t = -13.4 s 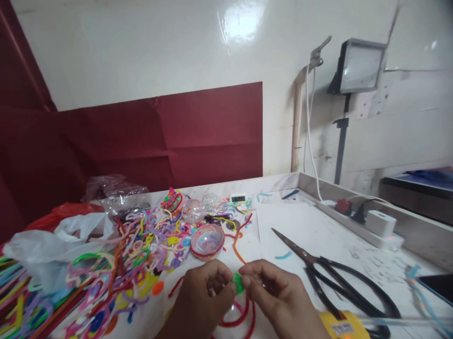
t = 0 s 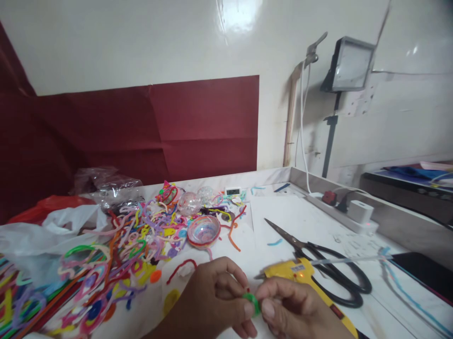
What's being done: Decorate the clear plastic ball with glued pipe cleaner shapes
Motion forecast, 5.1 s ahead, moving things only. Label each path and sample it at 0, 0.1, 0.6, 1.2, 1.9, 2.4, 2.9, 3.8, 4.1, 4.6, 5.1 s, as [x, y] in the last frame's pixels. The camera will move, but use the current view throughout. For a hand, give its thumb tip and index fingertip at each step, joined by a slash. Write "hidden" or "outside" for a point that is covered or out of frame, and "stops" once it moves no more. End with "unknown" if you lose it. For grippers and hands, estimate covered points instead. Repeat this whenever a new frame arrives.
green pipe cleaner coil: [252, 303] [252, 305] [253, 318] [254, 321] [254, 304] [256, 302] [262, 308] [258, 298] [258, 296] [256, 284] [237, 273]
left hand: [263, 314]/[245, 290] [260, 316]/[245, 291] [253, 330]/[244, 292] [253, 332]/[247, 285] [262, 309]/[247, 283] [263, 284]/[248, 312] [268, 291]/[252, 318] [261, 281]/[250, 311] [260, 280]/[251, 310] [241, 259]/[242, 287] [215, 262]/[217, 274]
right hand: [262, 306]/[255, 311] [261, 307]/[256, 312] [257, 322]/[265, 325] [261, 324]/[263, 326] [259, 297]/[268, 317] [263, 298]/[263, 314] [268, 308]/[265, 321] [265, 299]/[262, 310] [263, 306]/[263, 317] [256, 286]/[265, 296] [236, 275]/[245, 277]

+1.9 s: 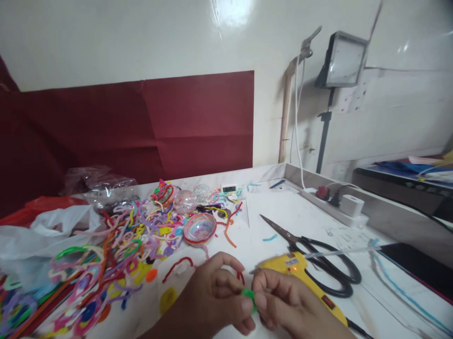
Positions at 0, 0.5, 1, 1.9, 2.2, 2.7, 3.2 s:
green pipe cleaner coil: [248, 299] [250, 297] [255, 303] [252, 294] [252, 291] [250, 279] [231, 270]
left hand: [256, 304]/[242, 279] [256, 280]/[243, 308] [261, 287]/[246, 313] [254, 277]/[244, 306] [254, 276]/[246, 305] [235, 256]/[237, 284] [209, 259]/[212, 271]
right hand: [253, 292]/[262, 312] [256, 293]/[256, 309] [261, 303]/[258, 315] [259, 294]/[256, 305] [256, 301]/[257, 311] [249, 281]/[259, 291] [230, 271]/[240, 273]

